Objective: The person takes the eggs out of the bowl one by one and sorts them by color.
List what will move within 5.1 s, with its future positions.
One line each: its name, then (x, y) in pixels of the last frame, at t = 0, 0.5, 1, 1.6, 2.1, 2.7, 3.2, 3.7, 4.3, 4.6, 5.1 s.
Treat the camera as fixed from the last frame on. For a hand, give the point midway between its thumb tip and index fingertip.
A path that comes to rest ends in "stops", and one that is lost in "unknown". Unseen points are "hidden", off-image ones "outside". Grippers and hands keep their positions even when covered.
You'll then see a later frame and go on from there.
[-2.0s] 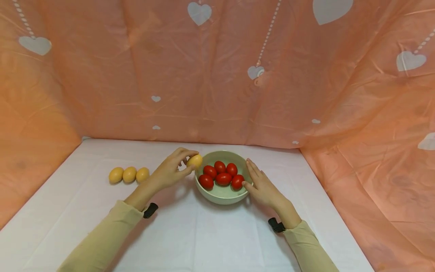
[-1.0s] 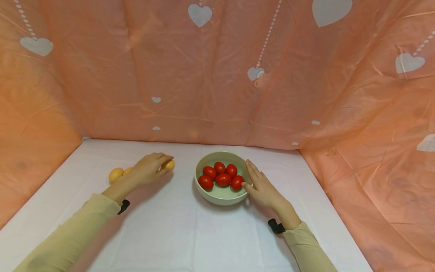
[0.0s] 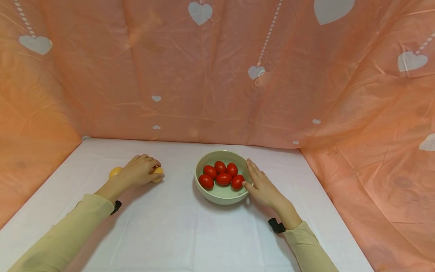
red egg: (224, 179) (224, 179) (224, 179) (224, 179) (224, 179) (224, 179) (224, 179) (225, 180) (224, 180) (223, 178) (219, 171)
left hand: (158, 172) (156, 170) (157, 170) (170, 164) (193, 162) (217, 173) (223, 178) (225, 182) (224, 181) (224, 179) (220, 172)

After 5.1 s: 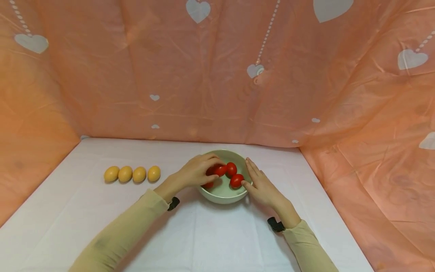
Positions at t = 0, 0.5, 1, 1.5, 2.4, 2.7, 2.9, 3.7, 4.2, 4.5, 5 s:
red egg: (218, 171) (208, 162) (189, 162) (163, 166) (112, 186) (101, 193) (96, 197) (93, 199) stops
left hand: (219, 172) (206, 163) (187, 163) (161, 167) (111, 186) (101, 193) (97, 197) (94, 197) (93, 197) (94, 196) (111, 180)

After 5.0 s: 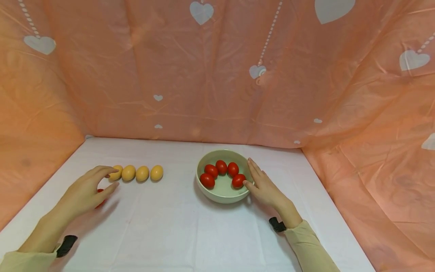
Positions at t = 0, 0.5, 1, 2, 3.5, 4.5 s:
red egg: (239, 181) (239, 181) (239, 181) (239, 181) (234, 176) (219, 166)
left hand: (115, 178) (151, 166) (190, 163) (235, 178) (235, 177) (216, 167)

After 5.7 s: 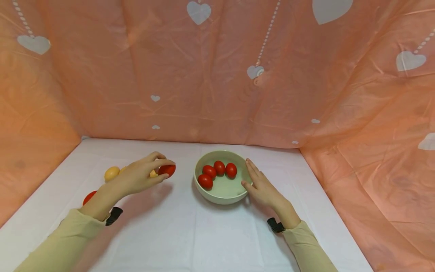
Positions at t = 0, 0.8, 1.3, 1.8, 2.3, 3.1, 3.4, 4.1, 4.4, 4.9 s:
red egg: (167, 169) (134, 179) (118, 191) (114, 196) (111, 197) (108, 197) (107, 197) (106, 197) (101, 197) (101, 197)
left hand: (167, 171) (135, 181) (121, 191) (115, 198) (114, 197) (113, 197) (113, 196) (113, 196) (109, 184) (134, 160)

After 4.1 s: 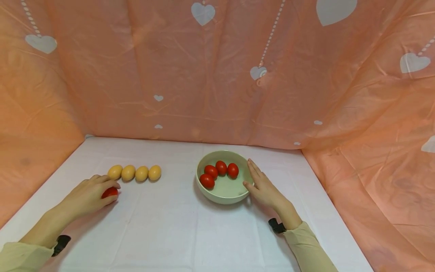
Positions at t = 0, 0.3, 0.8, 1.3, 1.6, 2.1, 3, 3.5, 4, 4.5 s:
red egg: (233, 171) (233, 171) (233, 171) (233, 171) (233, 171) (233, 171) (233, 171) (233, 173) (230, 171) (225, 167)
left hand: (116, 194) (113, 182) (137, 159) (186, 159) (205, 162) (226, 168) (235, 173) (234, 174) (232, 173) (225, 168)

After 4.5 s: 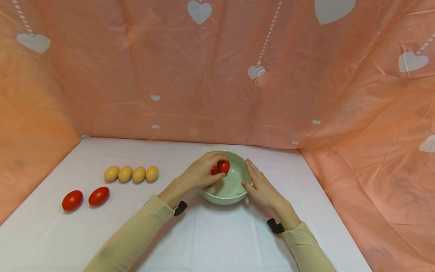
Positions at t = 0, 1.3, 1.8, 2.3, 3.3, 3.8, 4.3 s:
red egg: (223, 167) (166, 181) (140, 190) (121, 197) stops
left hand: (223, 168) (164, 182) (141, 192) (123, 199) (118, 196) (138, 185) (161, 176)

